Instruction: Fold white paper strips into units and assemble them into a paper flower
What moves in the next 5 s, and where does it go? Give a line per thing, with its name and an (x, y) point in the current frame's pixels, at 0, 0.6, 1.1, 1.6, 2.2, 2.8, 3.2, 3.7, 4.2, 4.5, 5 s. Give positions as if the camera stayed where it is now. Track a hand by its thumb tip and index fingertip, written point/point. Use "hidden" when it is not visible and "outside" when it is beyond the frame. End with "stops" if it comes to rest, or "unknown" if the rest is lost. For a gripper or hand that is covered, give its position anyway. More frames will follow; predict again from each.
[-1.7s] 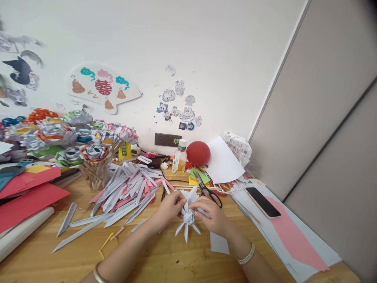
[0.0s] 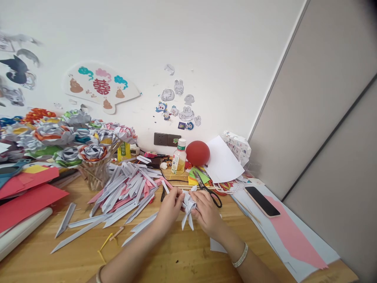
left hand: (185, 193)/(182, 199) (185, 191)/(182, 197) (185, 193)/(183, 199) (186, 191)/(184, 197) (192, 196)/(188, 196) (193, 199)/(188, 196) (191, 197)/(186, 194) (191, 198)/(187, 195) (195, 203)/(187, 193) (195, 203)/(186, 193) (193, 201)/(190, 190)
right hand: (192, 211)/(188, 192) (193, 211)/(190, 189) (192, 212)/(189, 192) (194, 209)/(189, 194) (193, 213)/(187, 197) (191, 210)/(188, 193) (194, 209)/(189, 193) (194, 209)/(191, 191) (197, 205)/(195, 189) stops

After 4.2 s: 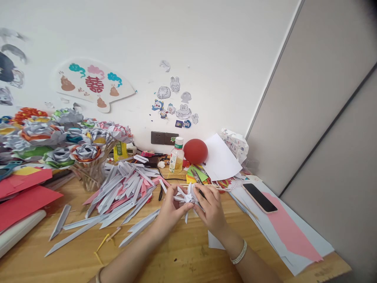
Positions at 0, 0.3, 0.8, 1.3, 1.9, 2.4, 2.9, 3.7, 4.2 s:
left hand: (193, 201)/(184, 192) (193, 202)/(183, 191) (190, 199)/(187, 189) (191, 197)/(186, 191) (197, 215)/(188, 188) (196, 215)/(191, 192) (195, 215)/(191, 194) (181, 189)/(182, 189) (185, 204)/(185, 197)
right hand: (195, 203)/(192, 188) (195, 205)/(189, 192) (196, 202)/(192, 190) (191, 206)/(192, 192) (190, 206)/(191, 190) (193, 203)/(192, 189) (193, 202)/(194, 189) (193, 204)/(187, 196) (195, 200)/(191, 200)

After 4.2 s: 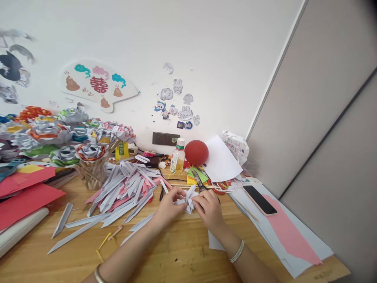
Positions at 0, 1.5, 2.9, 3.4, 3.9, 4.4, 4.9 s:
white paper flower: (188, 200) (190, 203) (187, 217) stops
left hand: (186, 204)/(186, 198) (189, 200)/(191, 199) (186, 214)/(183, 210) (189, 213)/(185, 210) (187, 208)/(182, 213) (185, 214)/(185, 215) (190, 202)/(186, 209)
right hand: (196, 201)/(192, 201) (195, 201)/(194, 200) (189, 209)/(191, 209) (189, 209)/(190, 209) (190, 210)/(191, 210) (189, 214)/(190, 213) (188, 208)/(187, 209)

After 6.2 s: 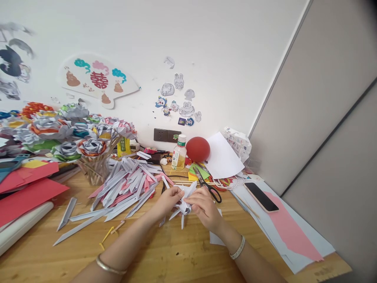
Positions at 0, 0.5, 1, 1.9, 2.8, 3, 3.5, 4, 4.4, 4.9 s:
white paper flower: (184, 206) (183, 203) (185, 205) (185, 206) (187, 205) (187, 203) (187, 199) (190, 195) (193, 197) (192, 199)
left hand: (189, 192)/(181, 198) (187, 188)/(182, 195) (188, 191)/(181, 198) (186, 192)/(179, 198) (187, 191)/(181, 198) (188, 191)/(181, 198) (186, 187)/(182, 194) (188, 188)/(186, 190) (191, 196)/(188, 193) (194, 199)/(194, 196)
right hand: (192, 206)/(182, 203) (192, 206)/(182, 197) (190, 209)/(182, 199) (185, 216)/(181, 205) (187, 210)/(182, 203) (188, 209)/(182, 202) (191, 205)/(189, 192) (194, 200)/(194, 200) (201, 195)/(201, 192) (197, 197)/(197, 195)

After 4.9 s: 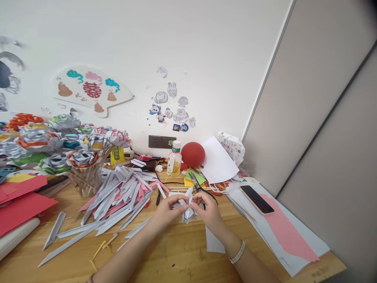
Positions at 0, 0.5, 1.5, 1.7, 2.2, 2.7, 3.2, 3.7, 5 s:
left hand: (189, 206)/(189, 203) (188, 204)/(186, 203) (186, 205)/(184, 202) (187, 208)/(186, 205) (187, 208)/(186, 204) (183, 199)/(184, 198) (182, 197)/(178, 205) (181, 198)/(178, 204) (188, 210)/(189, 209)
right hand: (193, 203)/(192, 202) (196, 197)/(193, 202) (197, 197)/(196, 191) (197, 197)/(195, 189) (195, 197)/(194, 196) (194, 199)/(192, 196) (192, 202)/(190, 200) (193, 202)/(190, 197) (190, 207)/(191, 206)

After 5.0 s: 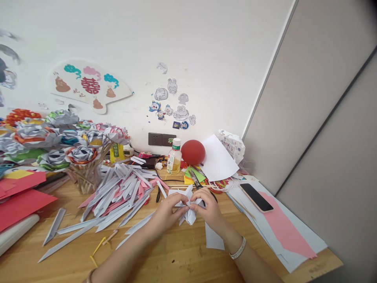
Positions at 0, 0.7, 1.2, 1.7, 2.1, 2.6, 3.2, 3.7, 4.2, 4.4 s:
white paper flower: (189, 208) (189, 208) (189, 218) (187, 218) (187, 217) (185, 218) (185, 214) (182, 213) (180, 211) (179, 210)
left hand: (188, 207)/(189, 206) (188, 207)/(189, 207) (190, 212)/(184, 212) (186, 211)/(182, 214) (185, 212)/(184, 213) (186, 212)/(184, 213) (186, 206)/(184, 206) (186, 201)/(180, 205) (184, 196)/(178, 203) (183, 196)/(178, 202)
right hand: (190, 204)/(191, 203) (190, 205)/(193, 204) (187, 210)/(190, 207) (188, 210)/(191, 210) (188, 209)/(191, 212) (186, 210)/(189, 212) (187, 207)/(189, 209) (185, 207)/(183, 210) (187, 208)/(179, 209) (188, 209)/(181, 212)

